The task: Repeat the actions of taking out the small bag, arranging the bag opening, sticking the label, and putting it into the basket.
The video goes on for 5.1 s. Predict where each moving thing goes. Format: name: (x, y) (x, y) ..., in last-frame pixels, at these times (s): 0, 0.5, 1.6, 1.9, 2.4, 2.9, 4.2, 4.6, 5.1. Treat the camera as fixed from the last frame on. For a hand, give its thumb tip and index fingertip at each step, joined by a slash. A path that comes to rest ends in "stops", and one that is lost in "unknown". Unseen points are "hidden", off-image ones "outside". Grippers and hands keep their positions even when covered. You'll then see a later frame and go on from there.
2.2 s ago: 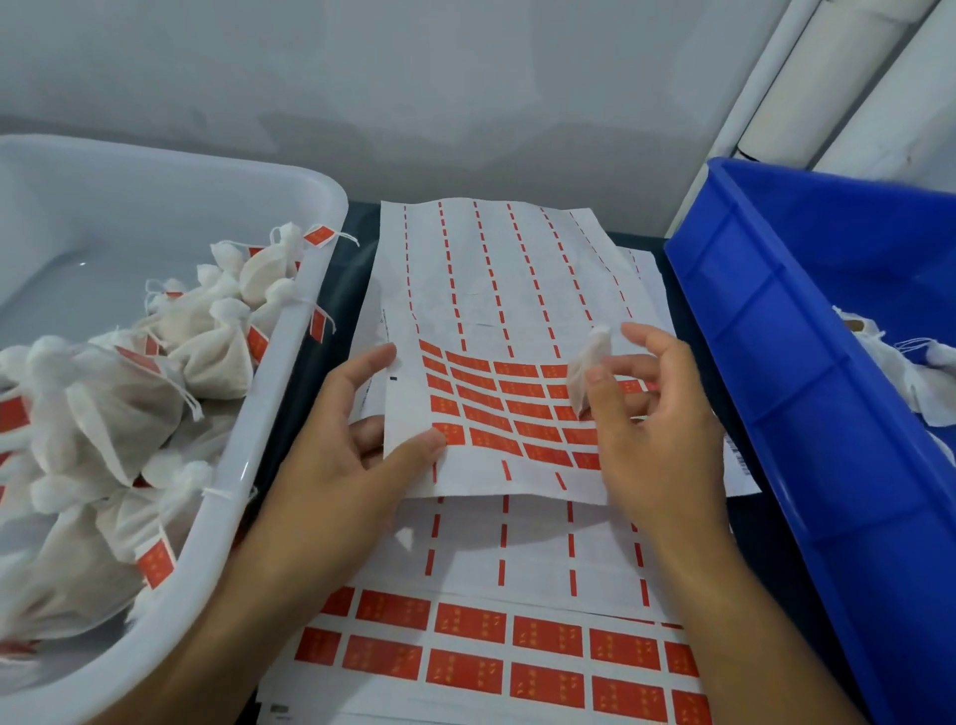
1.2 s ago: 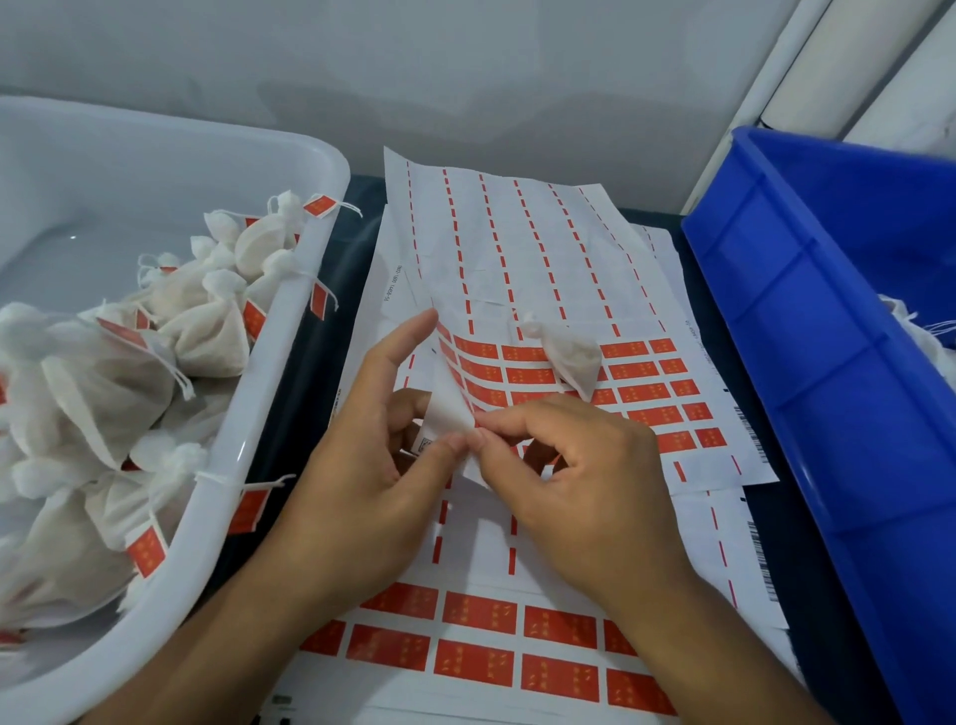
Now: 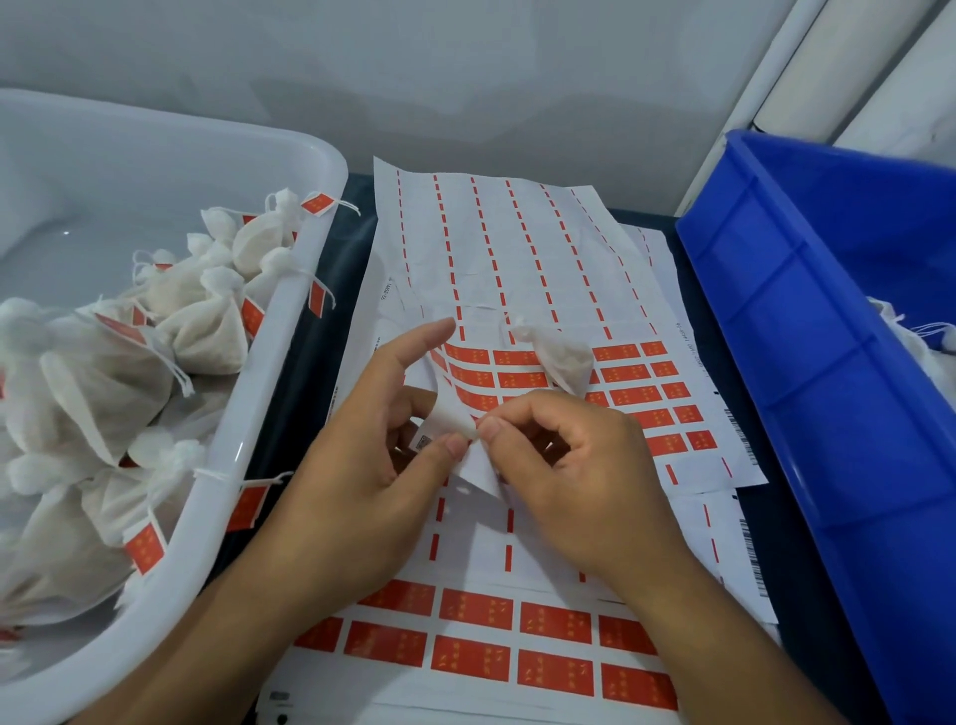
small white drawstring bag: (563, 360) (563, 360) (563, 360) (563, 360) (559, 420) (556, 435) (538, 479) (537, 476) (533, 459)
partly used sheet of red labels: (535, 329) (523, 323) (514, 349) (535, 347) stops
small red sticker label: hidden hidden (601, 332) (601, 345) (589, 352) (604, 344) (537, 394) (532, 386) (561, 368)
left hand: (471, 439)/(457, 318) (466, 438)/(456, 312) (435, 505)/(418, 346) (458, 502)/(464, 345) (540, 349)/(541, 302) (551, 368)/(560, 322) (540, 401)/(578, 362) (537, 390)/(558, 320) (562, 405)/(558, 314)
right hand: (481, 422)/(476, 434) (486, 424)/(475, 426) (623, 339)/(615, 363) (595, 348)/(612, 352) (585, 361)/(599, 362) (621, 337)/(626, 324) (546, 394)/(592, 398) (545, 385)/(556, 356) (565, 362)/(576, 361)

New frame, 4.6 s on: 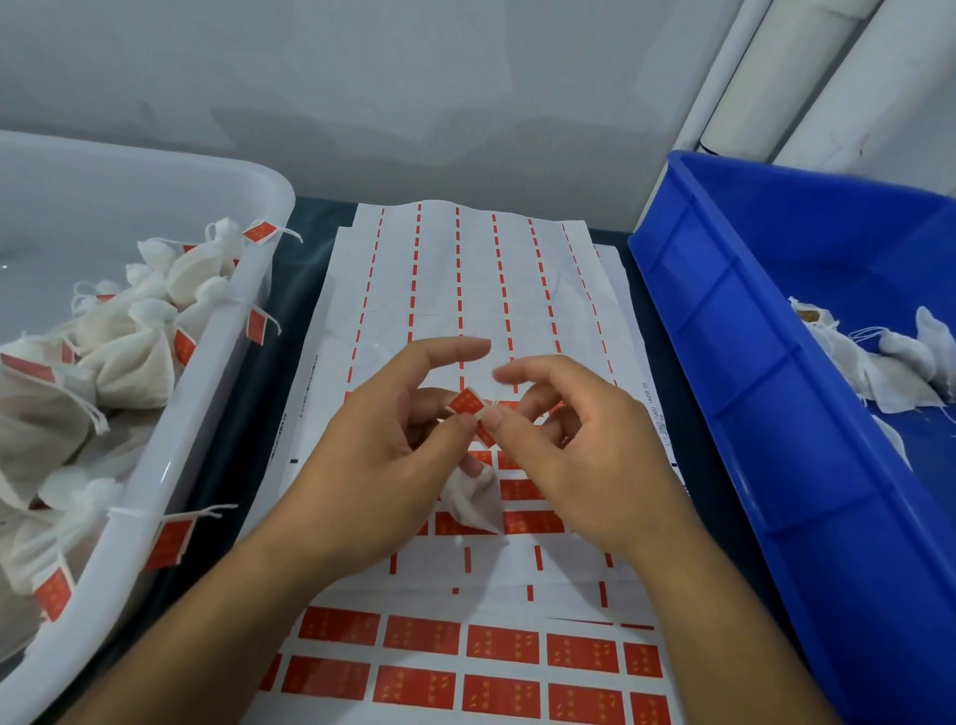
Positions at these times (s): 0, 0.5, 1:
small white drawstring bag: (474, 496) (469, 480) (441, 437)
small red sticker label: (469, 407) (496, 387) (493, 379)
left hand: (475, 410)/(492, 340) (498, 424)/(490, 335) (498, 402)/(483, 389)
right hand: (482, 405)/(493, 375) (501, 381)/(510, 380) (506, 384)/(542, 369)

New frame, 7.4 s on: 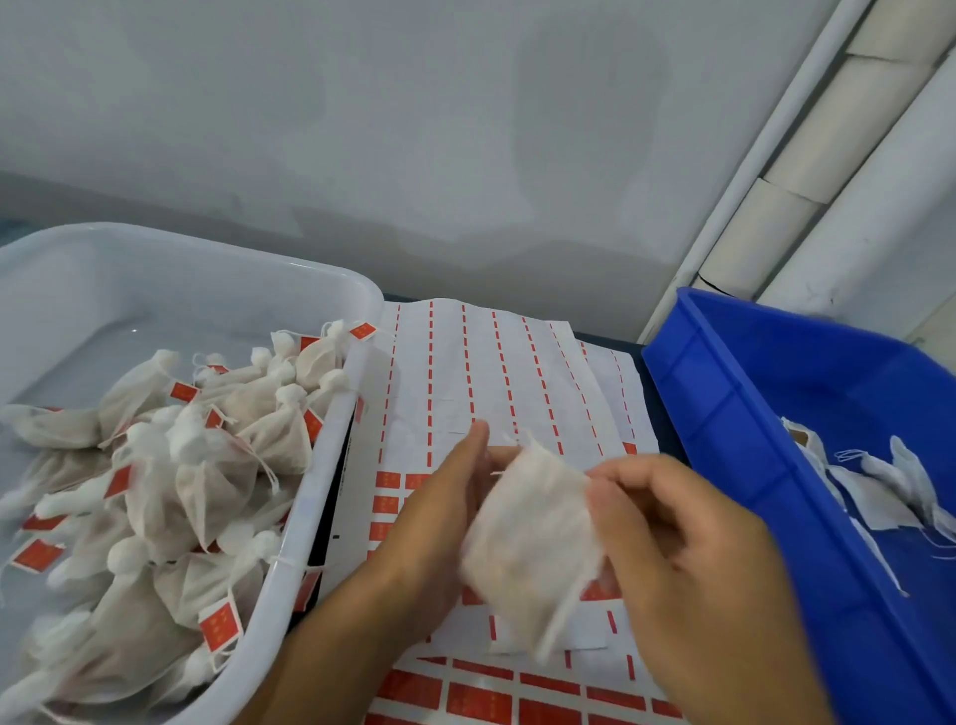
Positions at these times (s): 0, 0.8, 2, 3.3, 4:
small white drawstring bag: (532, 546) (547, 530) (552, 540) (538, 480) (477, 472)
left hand: (482, 423)/(538, 452) (544, 491)/(550, 521) (593, 570)/(566, 528) (534, 461)/(542, 506) (474, 459)/(501, 472)
right hand: (574, 460)/(558, 477) (554, 462)/(546, 459) (675, 426)/(673, 397) (501, 550)/(486, 546) (529, 503)/(519, 500)

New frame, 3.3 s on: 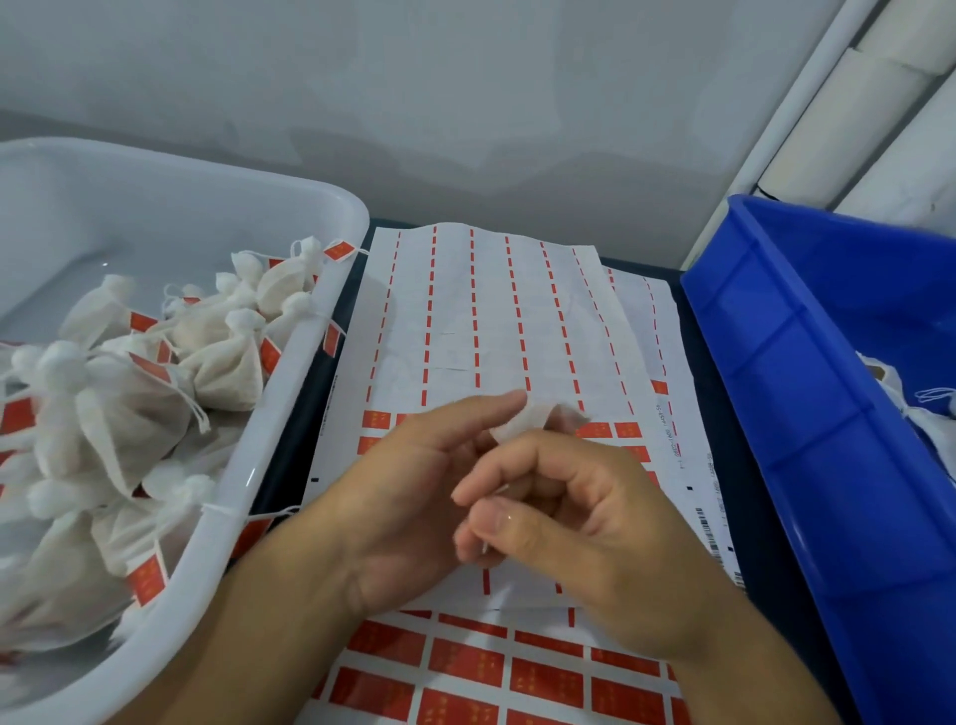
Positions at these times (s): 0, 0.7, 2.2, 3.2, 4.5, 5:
small white drawstring bag: (535, 422) (462, 411) (535, 489) (555, 475) (581, 473) (577, 466)
left hand: (529, 399)/(546, 452) (463, 397)/(492, 412) (516, 416)/(539, 461) (534, 396)/(551, 468) (545, 415)/(554, 435) (546, 436)/(543, 400)
right hand: (481, 505)/(462, 499) (524, 449)/(509, 444) (542, 443)/(544, 416) (548, 456)/(528, 434) (574, 413)/(537, 421) (561, 406)/(532, 408)

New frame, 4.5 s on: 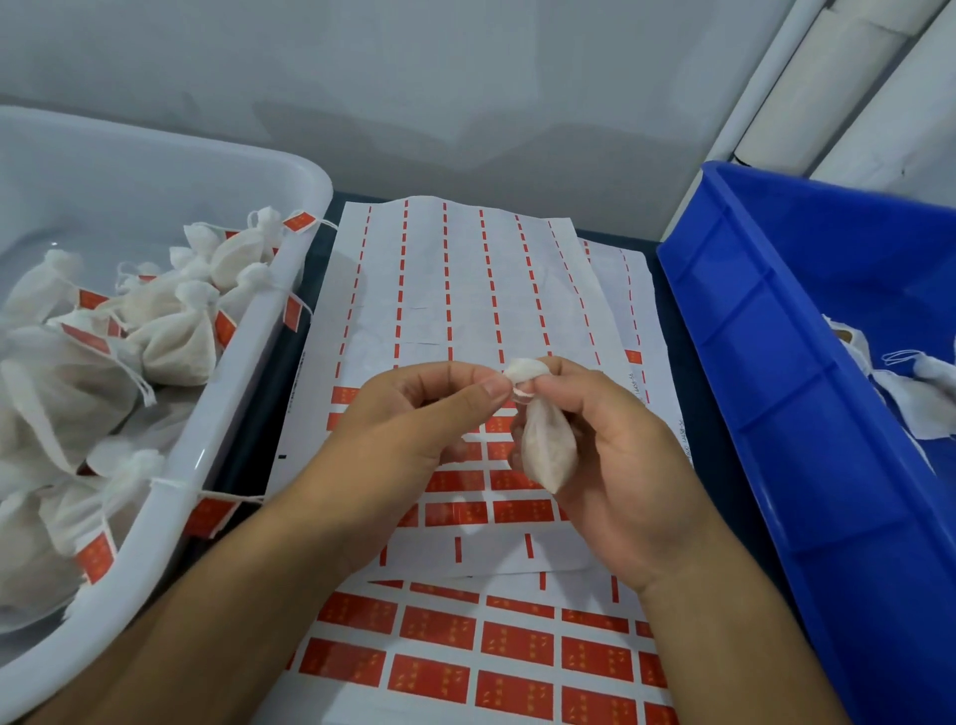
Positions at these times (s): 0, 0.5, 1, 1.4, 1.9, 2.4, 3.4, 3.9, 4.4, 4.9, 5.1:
small white drawstring bag: (545, 437) (543, 431) (541, 431) (524, 436) (523, 432) (514, 431) (578, 402) (568, 400) (567, 394) (583, 380) (583, 380)
partly used sheet of red labels: (456, 362) (456, 362) (456, 362) (456, 362) (456, 362) (456, 362) (456, 362) (484, 380) (489, 376) (528, 355) (541, 354)
left hand: (508, 379)/(520, 401) (512, 402)/(508, 365) (509, 406)/(499, 373) (502, 400)/(500, 411) (443, 362)/(431, 367) (440, 342)/(446, 355) (389, 367)/(371, 317) (402, 362)/(347, 302) (416, 427)/(361, 325) (416, 434)/(465, 430) (454, 530)/(461, 517)
right hand: (539, 377)/(502, 387) (528, 373)/(498, 375) (527, 367)/(499, 380) (516, 374)/(503, 405) (488, 393)/(499, 333) (488, 393)/(503, 374) (601, 347)/(614, 346) (578, 353)/(597, 362) (556, 371)/(579, 366) (452, 484)/(493, 473) (457, 479)/(498, 454)

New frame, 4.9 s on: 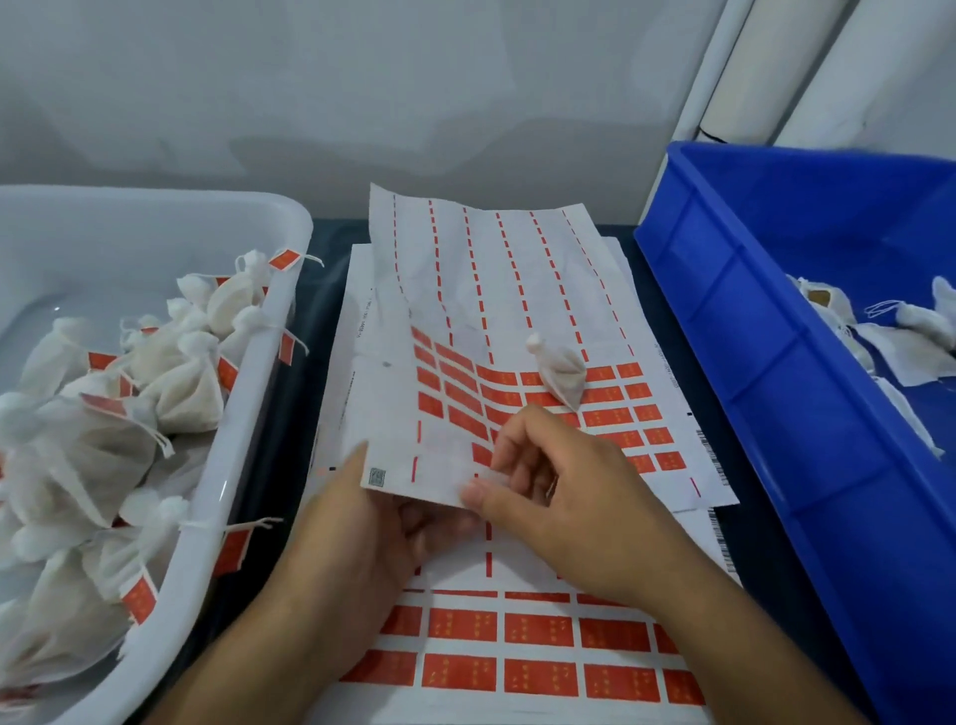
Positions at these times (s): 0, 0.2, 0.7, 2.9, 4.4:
small white drawstring bag: (560, 371) (560, 371) (560, 371) (560, 371) (563, 393)
partly used sheet of red labels: (515, 356) (529, 352) (524, 360) (500, 373) (505, 362)
small red sticker label: (482, 454) (482, 454) (492, 458) (543, 408) (628, 343)
left hand: (421, 442)/(466, 432) (468, 526)/(473, 513) (462, 464)/(465, 460) (475, 462)/(439, 421) (543, 375)/(555, 343)
right hand: (459, 484)/(495, 469) (463, 479)/(498, 451) (483, 476)/(498, 463) (566, 382)/(546, 403) (629, 351)/(641, 341)

